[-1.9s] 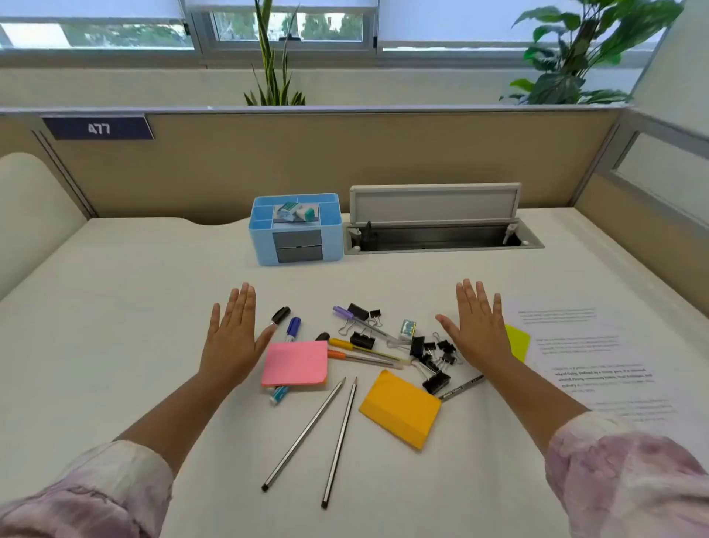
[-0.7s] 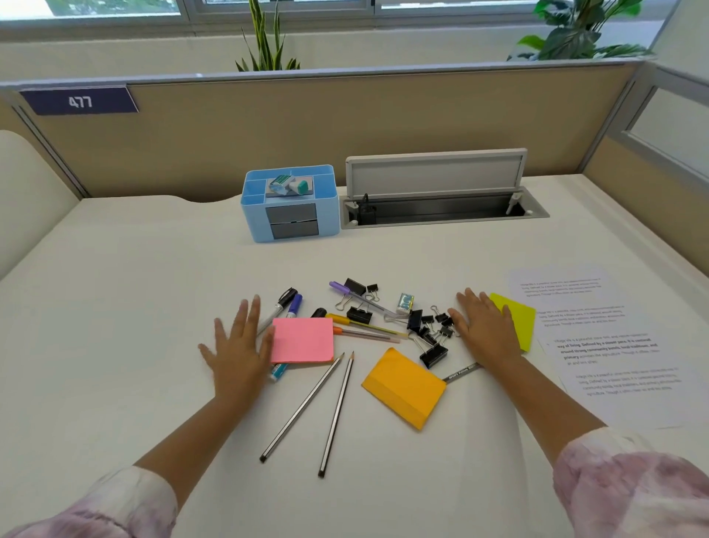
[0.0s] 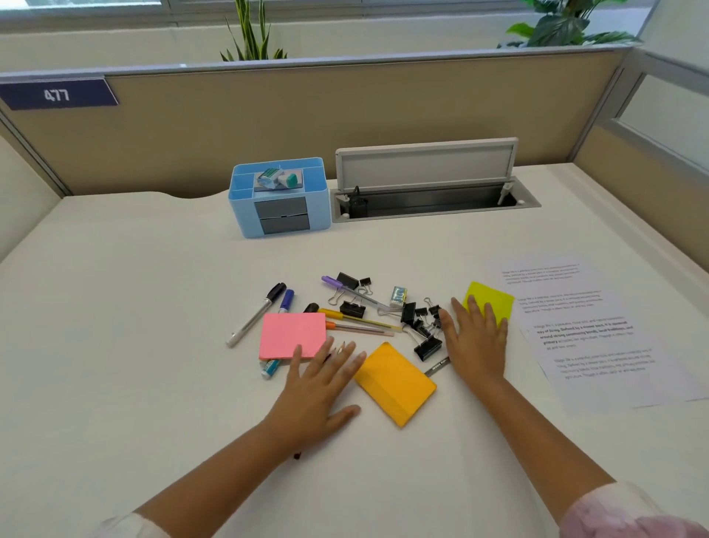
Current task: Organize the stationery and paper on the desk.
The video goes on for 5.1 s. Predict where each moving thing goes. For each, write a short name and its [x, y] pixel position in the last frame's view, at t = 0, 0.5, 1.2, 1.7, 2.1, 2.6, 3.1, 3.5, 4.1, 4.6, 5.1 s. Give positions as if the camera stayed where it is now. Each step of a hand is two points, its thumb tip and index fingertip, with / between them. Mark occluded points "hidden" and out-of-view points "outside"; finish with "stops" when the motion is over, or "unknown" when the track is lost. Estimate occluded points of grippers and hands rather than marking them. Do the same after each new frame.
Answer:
pink sticky note pad: [292, 335] [257, 326] [179, 331] [152, 342] stops
orange sticky note pad: [395, 384] [395, 384] [395, 384] [395, 384] [226, 423] [174, 391] [181, 386] stops
yellow-green sticky note pad: [490, 303] [413, 281] [319, 282] [284, 282] [312, 290] [283, 288] [272, 288] stops
printed sheet of paper: [578, 327] [578, 327] [578, 327] [578, 327] [578, 327] [578, 327] [578, 327] [578, 327] [528, 319] [425, 314] [386, 311]
silver striped pencil: [439, 366] [392, 358] [279, 366] [222, 359] [205, 350] [205, 350] [205, 350] [265, 330] [266, 362] stops
silver striped pencil: [313, 385] [295, 360] [215, 349] [186, 356] [124, 405] stops
silver striped pencil: [297, 455] hidden hidden hidden [114, 413] stops
black-capped white marker: [257, 314] [269, 298] [213, 290] [191, 290] stops
blue-capped marker: [286, 302] [276, 300] [216, 296] [187, 302] stops
bunch of black binder clips: [421, 323] [366, 310] [287, 323] [250, 330] [237, 321] stops
small eraser in blue sleeve: [399, 296] [376, 289] [285, 296] [248, 300] [239, 298] stops
left hand: [359, 401]/[358, 352] [301, 372]/[301, 336] [217, 361]/[218, 334] [194, 359]/[189, 330] [293, 448]/[289, 395] [224, 395]/[232, 360] [260, 388]/[260, 348] [274, 380]/[272, 357] [356, 367]/[350, 346] [335, 368]/[328, 340] [333, 374]/[336, 348]
right hand: [442, 315]/[455, 299] [381, 302]/[390, 283] [284, 313]/[293, 289] [245, 307]/[260, 283] [338, 299]/[340, 283] [288, 327]/[301, 291] [300, 309]/[301, 282] [417, 328]/[421, 301] [461, 343]/[484, 314] [366, 347]/[373, 308] [348, 339]/[346, 300]

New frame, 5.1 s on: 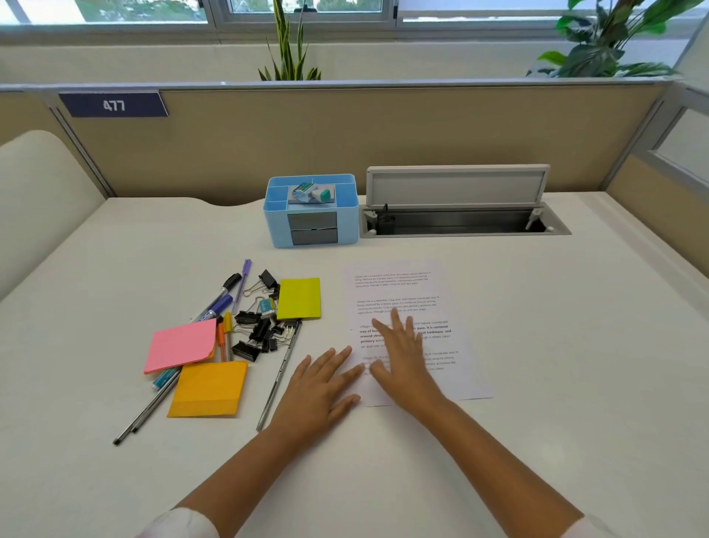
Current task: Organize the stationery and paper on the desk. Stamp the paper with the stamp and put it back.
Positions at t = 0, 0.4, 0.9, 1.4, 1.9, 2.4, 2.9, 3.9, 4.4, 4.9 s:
printed sheet of paper: [408, 329] [387, 328] [399, 332] stops
teal-handled stamp: [311, 193] [311, 193] [311, 193] [311, 193] [311, 193] [311, 193] [319, 184] [339, 215] [327, 175] [320, 177]
left hand: [357, 390]/[360, 364] [357, 395]/[358, 370] [355, 396]/[357, 369] [359, 388]/[357, 369] [300, 259]/[298, 236] [290, 210]/[277, 178] [299, 201]/[297, 173] [306, 192]/[298, 175] [298, 157]/[297, 168] [293, 153]/[301, 174]
right hand: [374, 356]/[373, 316] [424, 355]/[431, 326] [426, 356]/[434, 329] [431, 357]/[435, 336] [379, 254]/[378, 252] [316, 199]/[330, 185] [325, 183]/[335, 179] [337, 202]/[343, 194] [317, 159]/[333, 161] [307, 159]/[328, 162]

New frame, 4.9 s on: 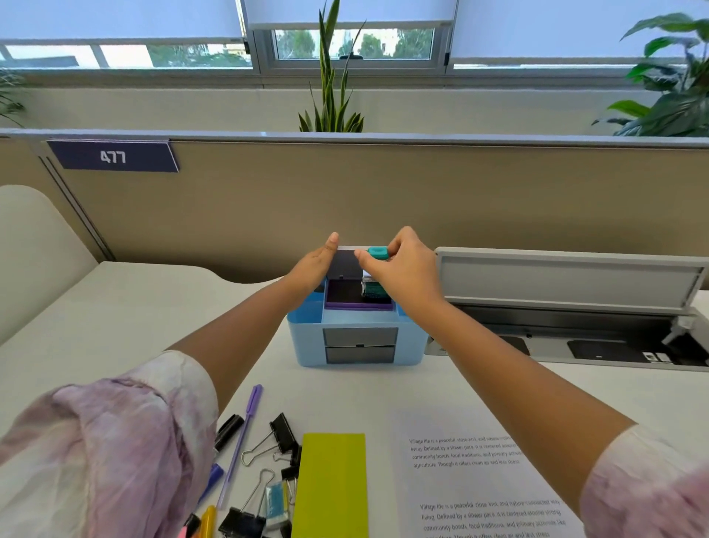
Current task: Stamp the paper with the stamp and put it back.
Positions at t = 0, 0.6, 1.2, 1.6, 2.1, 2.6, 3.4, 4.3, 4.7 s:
teal-handled stamp: [376, 274] [371, 266] [367, 274] [367, 275] [366, 271] [367, 273] [447, 310] [473, 353] [519, 447]
ink pad with grey lid: [349, 283] [348, 284] [348, 285] [347, 286] [347, 284] [348, 285] [359, 287] [361, 298] [361, 298]
left hand: [338, 233]/[345, 257] [339, 234]/[348, 253] [337, 232]/[343, 254] [337, 232]/[344, 260] [335, 232]/[347, 262] [337, 229]/[344, 258] [338, 260]/[341, 272] [374, 286]/[344, 237] [414, 449]/[404, 405]
right hand: [359, 248]/[390, 253] [358, 239]/[383, 241] [360, 251]/[368, 254] [358, 254]/[365, 251] [361, 250]/[369, 251] [362, 253]/[369, 254] [441, 277]/[459, 291] [462, 314]/[484, 330] [499, 411]/[528, 415]

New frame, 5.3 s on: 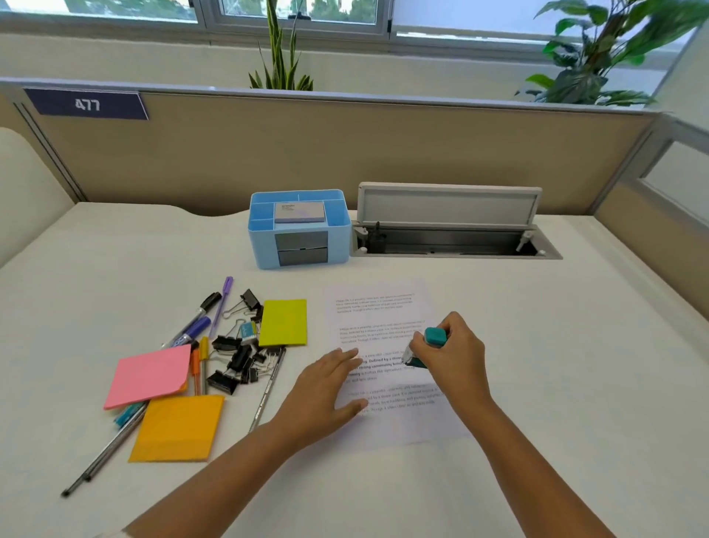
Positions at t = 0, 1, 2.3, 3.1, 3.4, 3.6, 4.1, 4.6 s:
teal-handled stamp: [423, 347] [431, 401] [430, 399] [425, 404] [425, 400] [423, 399] [422, 396] [458, 354]
left hand: [368, 400]/[362, 354] [373, 408]/[373, 369] [404, 360]/[410, 333] stops
right hand: [415, 334]/[439, 340] [421, 388]/[445, 388] [419, 384]/[441, 383] [420, 391]/[437, 392] [419, 386]/[437, 389] [419, 385]/[435, 386] [415, 383]/[434, 383] [460, 339]/[481, 348]

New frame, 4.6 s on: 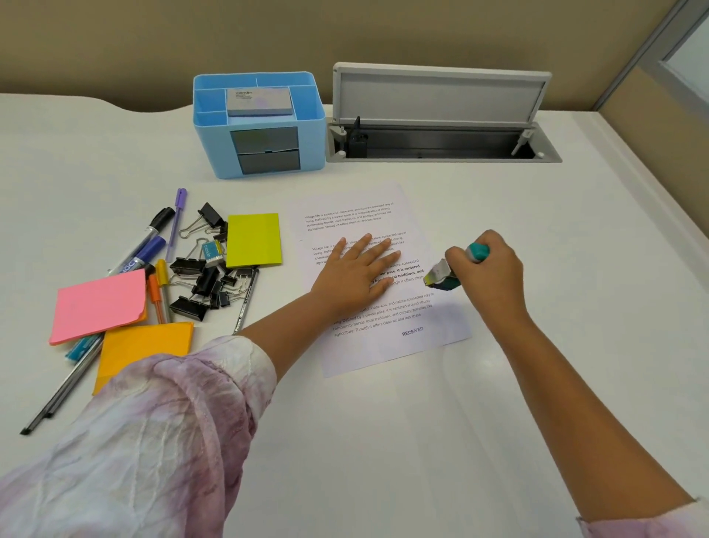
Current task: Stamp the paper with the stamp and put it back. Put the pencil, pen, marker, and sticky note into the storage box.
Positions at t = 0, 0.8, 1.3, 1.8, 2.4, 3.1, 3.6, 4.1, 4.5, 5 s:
teal-handled stamp: [453, 267] [377, 191] [282, 88] [263, 92] stops
silver striped pencil: [246, 301] [246, 301] [246, 301] [246, 301] [246, 301] [246, 301] [246, 301] [246, 301] [246, 301] [197, 348]
left hand: [390, 276]/[397, 247] [307, 271]/[307, 255] [307, 280]/[311, 260] [305, 275]/[313, 255] [306, 275]/[313, 255] [304, 279]/[311, 264] [302, 300]/[308, 281] [267, 316]/[265, 295] [250, 330]/[238, 307] [144, 331]/[156, 323]
right hand: [455, 252]/[478, 260] [381, 188]/[392, 181] [289, 81]/[295, 79] [265, 87]/[275, 81] [272, 102]/[277, 83] [347, 216]/[356, 191] [389, 272]/[398, 247] [396, 276]/[403, 251] [372, 277]/[372, 252] [237, 336]/[218, 324]

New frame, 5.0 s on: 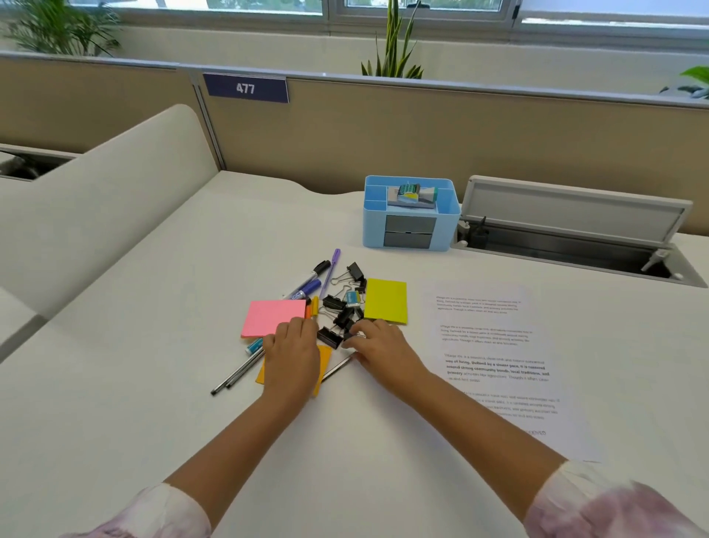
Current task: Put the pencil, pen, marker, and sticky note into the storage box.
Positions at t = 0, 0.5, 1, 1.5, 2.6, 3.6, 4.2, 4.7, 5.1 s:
silver striped pencil: [338, 367] [349, 363] [376, 332] [379, 322] [409, 236] [393, 197] stops
silver striped pencil: [246, 369] [255, 359] [264, 350] [272, 340] [332, 266] [359, 159] [376, 190] stops
silver striped pencil: [235, 374] [235, 374] [235, 374] [235, 374] [235, 374] [235, 374] [235, 374] [235, 374] [279, 341]
left hand: [303, 344]/[308, 341] [259, 353]/[271, 340] [257, 363]/[265, 349] [259, 364]/[266, 346] [316, 277]/[325, 272] [360, 167]/[363, 164] [356, 204]/[363, 192] [306, 287]/[297, 285] [273, 372]/[265, 350]
right hand: [359, 370]/[349, 355] [375, 372]/[372, 361] [397, 326]/[396, 321] [399, 322]/[398, 317] [405, 239]/[408, 234] [402, 192]/[407, 189] [398, 244]/[397, 233] [383, 308]/[381, 300] [382, 324]/[378, 317]

